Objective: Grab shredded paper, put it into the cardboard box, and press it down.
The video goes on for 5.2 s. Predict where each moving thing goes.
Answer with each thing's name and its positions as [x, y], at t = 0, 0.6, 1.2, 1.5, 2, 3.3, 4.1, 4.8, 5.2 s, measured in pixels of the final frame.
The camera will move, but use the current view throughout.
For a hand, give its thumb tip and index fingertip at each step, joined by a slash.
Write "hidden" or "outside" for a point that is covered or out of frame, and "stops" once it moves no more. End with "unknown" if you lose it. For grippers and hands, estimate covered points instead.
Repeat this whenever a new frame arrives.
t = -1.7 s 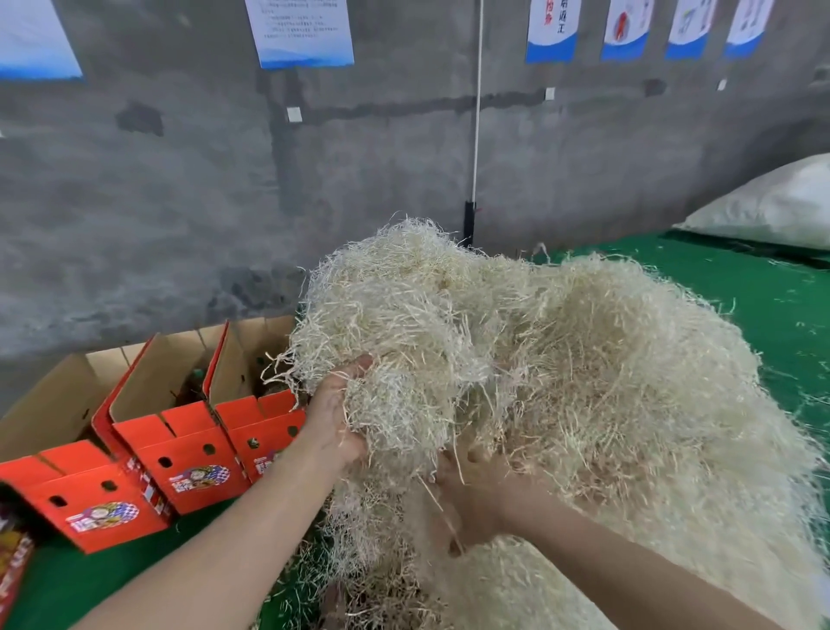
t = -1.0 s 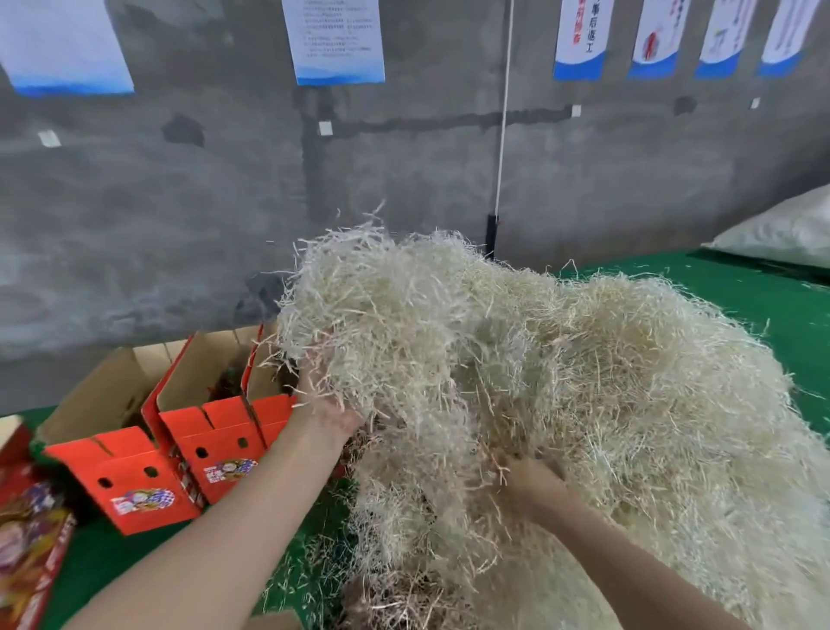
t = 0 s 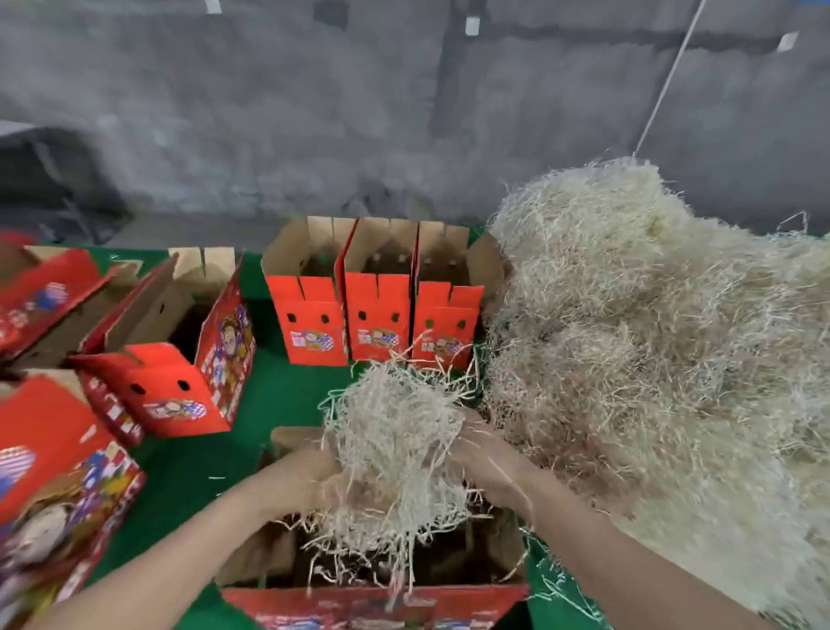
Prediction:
bunch of shredded paper: [393, 461] [374, 494] [373, 496] [374, 490] [382, 494] [369, 525] [380, 554] [381, 556] [376, 563]
left hand: [344, 459]/[354, 447] [347, 477]/[344, 433] [370, 501]/[387, 451] [330, 471]/[315, 425] [378, 481]/[360, 460] [368, 514]/[353, 462] [308, 499]/[311, 521] [338, 551]/[356, 562] [292, 588]/[316, 595]
right hand: [439, 447]/[427, 442] [412, 510]/[420, 494] [406, 467]/[393, 480] [459, 494]/[442, 475] [406, 506]/[414, 456] [389, 528]/[389, 485] [462, 524]/[458, 534] [417, 548]/[443, 543] [403, 557]/[408, 541]

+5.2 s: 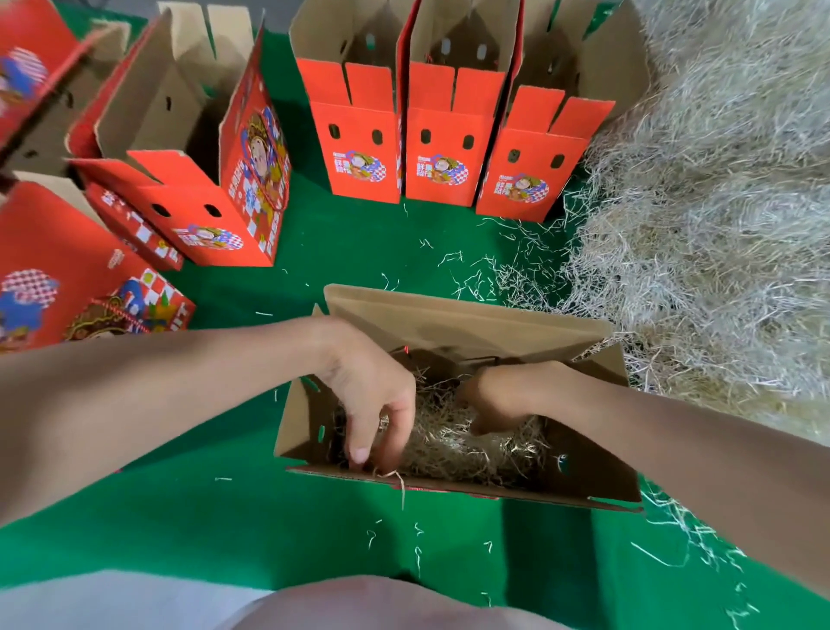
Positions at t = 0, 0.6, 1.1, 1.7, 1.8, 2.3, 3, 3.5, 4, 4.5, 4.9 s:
bunch of shredded paper: [444, 435] [447, 461] [442, 437] [432, 419] [435, 414] [425, 415] [457, 420] [449, 420] [450, 422] [445, 432] [501, 489]
left hand: [360, 458]/[385, 467] [363, 474]/[422, 478] [347, 445]/[346, 439] unknown
right hand: [468, 427]/[470, 407] [470, 431]/[452, 404] [482, 433]/[479, 415] [492, 444]/[479, 435] [470, 425]/[467, 420] [431, 436]/[398, 408] [519, 477]/[506, 461] [507, 480]/[491, 460] [485, 421]/[470, 407] [491, 427]/[466, 398] [509, 342]/[497, 314]

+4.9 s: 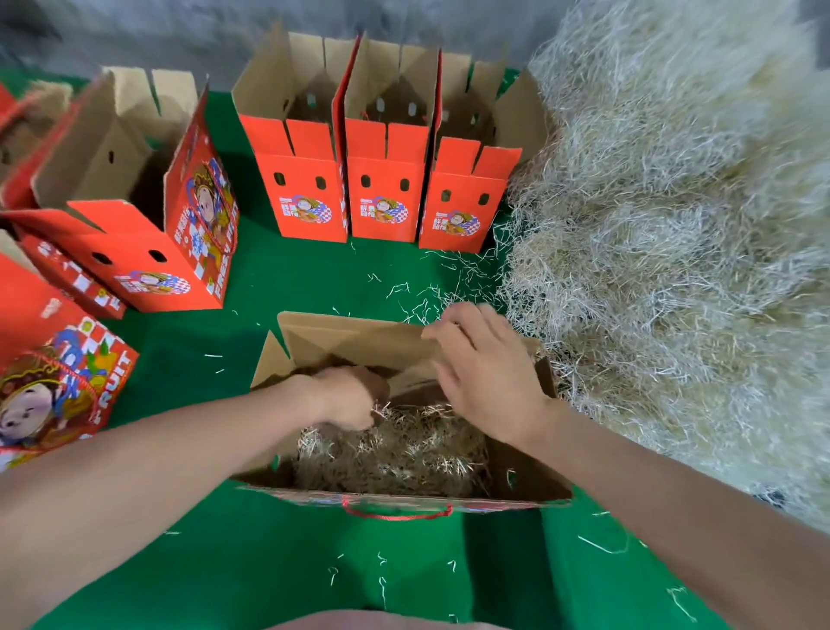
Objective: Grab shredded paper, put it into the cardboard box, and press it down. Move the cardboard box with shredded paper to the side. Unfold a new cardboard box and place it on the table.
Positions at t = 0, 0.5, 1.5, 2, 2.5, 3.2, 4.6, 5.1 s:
red cardboard fruit box: [405, 418] [391, 362] [445, 280] [496, 251] [484, 232] stops
red cardboard fruit box: [136, 195] [136, 195] [136, 195] [136, 195] [136, 195] [109, 188] [361, 397] [392, 441]
left hand: [367, 414]/[366, 408] [381, 347]/[367, 348] [408, 279]/[403, 258] [479, 240]/[470, 226] [367, 217]/[372, 205] outside [388, 459]/[389, 453] [416, 311]/[386, 323]
right hand: [444, 353]/[430, 328] [489, 310]/[499, 323] [495, 288]/[499, 263] [553, 261]/[552, 237] [482, 195]/[477, 188] [120, 228]/[96, 185] [457, 289]/[440, 276] [499, 327]/[475, 302]

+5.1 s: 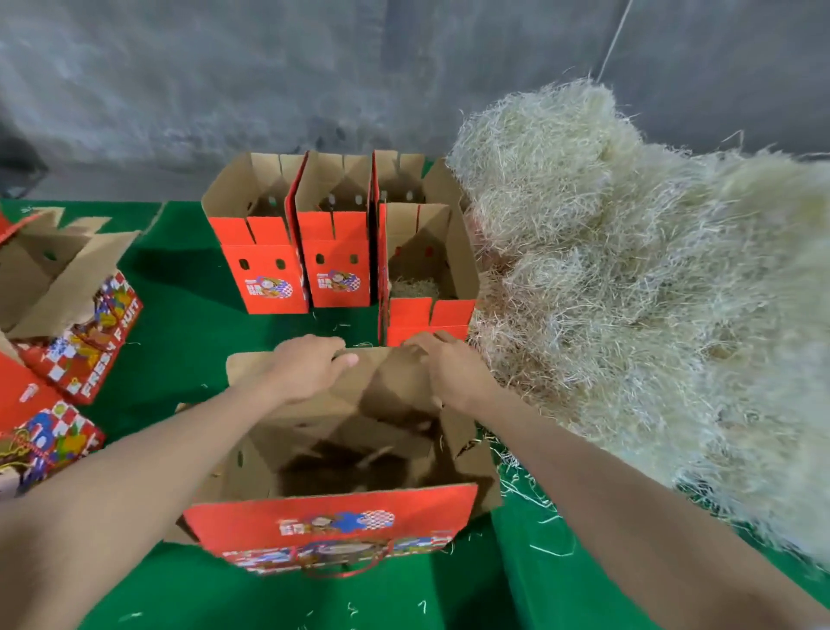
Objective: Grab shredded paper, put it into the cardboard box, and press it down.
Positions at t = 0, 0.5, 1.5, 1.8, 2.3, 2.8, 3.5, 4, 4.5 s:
red cardboard fruit box: [340, 461] [359, 465] [359, 485] stops
bunch of shredded paper: hidden hidden [581, 251] [568, 244] [579, 190] [586, 279] [538, 189] [404, 319] [366, 433]
left hand: [357, 352]/[334, 366] [403, 359]/[365, 372] [572, 297]/[569, 264] [556, 244]/[559, 243] [569, 193]/[576, 192] [576, 324]/[572, 280] [493, 232]/[487, 209] unknown
right hand: [428, 357]/[408, 340] [555, 359]/[562, 312] [633, 232]/[622, 231] [609, 318]/[603, 317] [569, 299]/[578, 251] [615, 283]/[602, 270] [574, 347]/[557, 327] [486, 292]/[453, 290] [398, 444]/[383, 411]

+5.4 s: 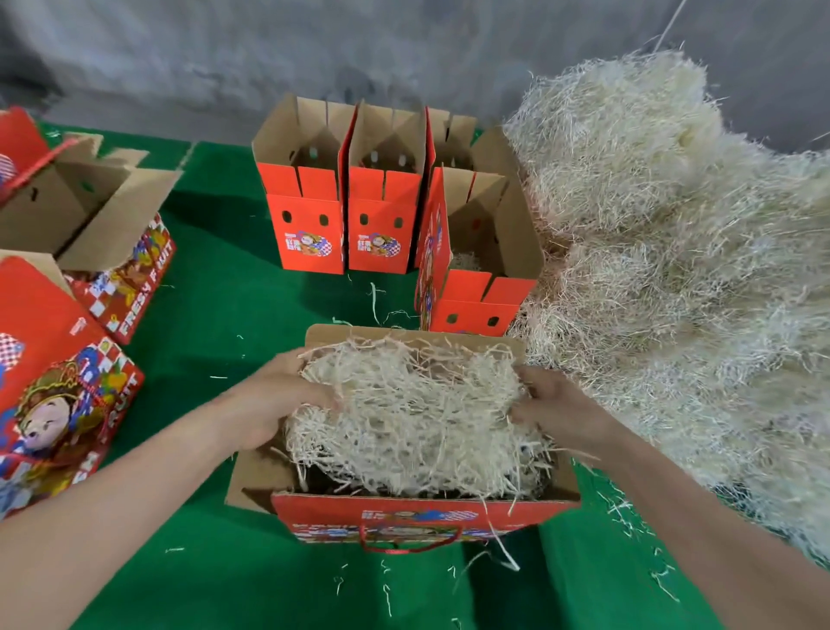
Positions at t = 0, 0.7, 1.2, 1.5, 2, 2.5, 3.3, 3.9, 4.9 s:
bunch of shredded paper: [415, 418] [430, 431] [419, 434] [406, 435] [403, 436] [397, 451] [412, 433] [409, 435] [417, 437]
left hand: [348, 408]/[351, 361] [392, 397]/[391, 378] [454, 424]/[398, 377] [419, 423]/[370, 367] [403, 451]/[376, 383] [386, 439]/[383, 395] [369, 413]/[344, 364] [413, 417]/[406, 393] [394, 414]/[375, 390]
right hand: [505, 418]/[490, 376] [483, 392]/[480, 377] [444, 367]/[441, 370] [459, 424]/[457, 370] [439, 414]/[429, 375] [428, 450]/[408, 405] [479, 426]/[476, 373] [424, 432]/[442, 388] [427, 448]/[423, 435]

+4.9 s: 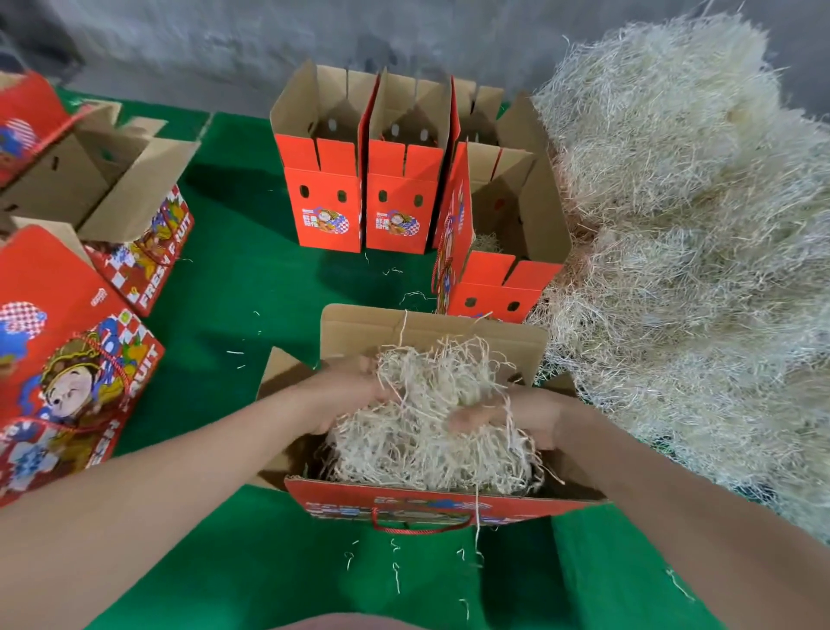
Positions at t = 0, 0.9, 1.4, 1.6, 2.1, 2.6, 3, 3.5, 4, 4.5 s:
bunch of shredded paper: [432, 422] [413, 474] [415, 461] [412, 461] [421, 463] [413, 466] [407, 467] [412, 474] [416, 471] [411, 467]
left hand: [409, 397]/[390, 372] [374, 455]/[369, 465] [358, 442]/[379, 442] [361, 460]/[362, 456] [348, 480]/[357, 468] [368, 446]/[373, 440] [335, 490]/[332, 491] [382, 471]/[436, 456] [354, 451]/[382, 444] [334, 481]/[326, 481]
right hand: [443, 434]/[438, 420] [445, 453]/[451, 459] [457, 453]/[455, 446] [460, 478]/[435, 471] [360, 440]/[339, 421] [424, 430]/[392, 439] [481, 497]/[473, 495] [468, 465]/[458, 465] [500, 500]/[496, 496] [474, 470]/[451, 469]

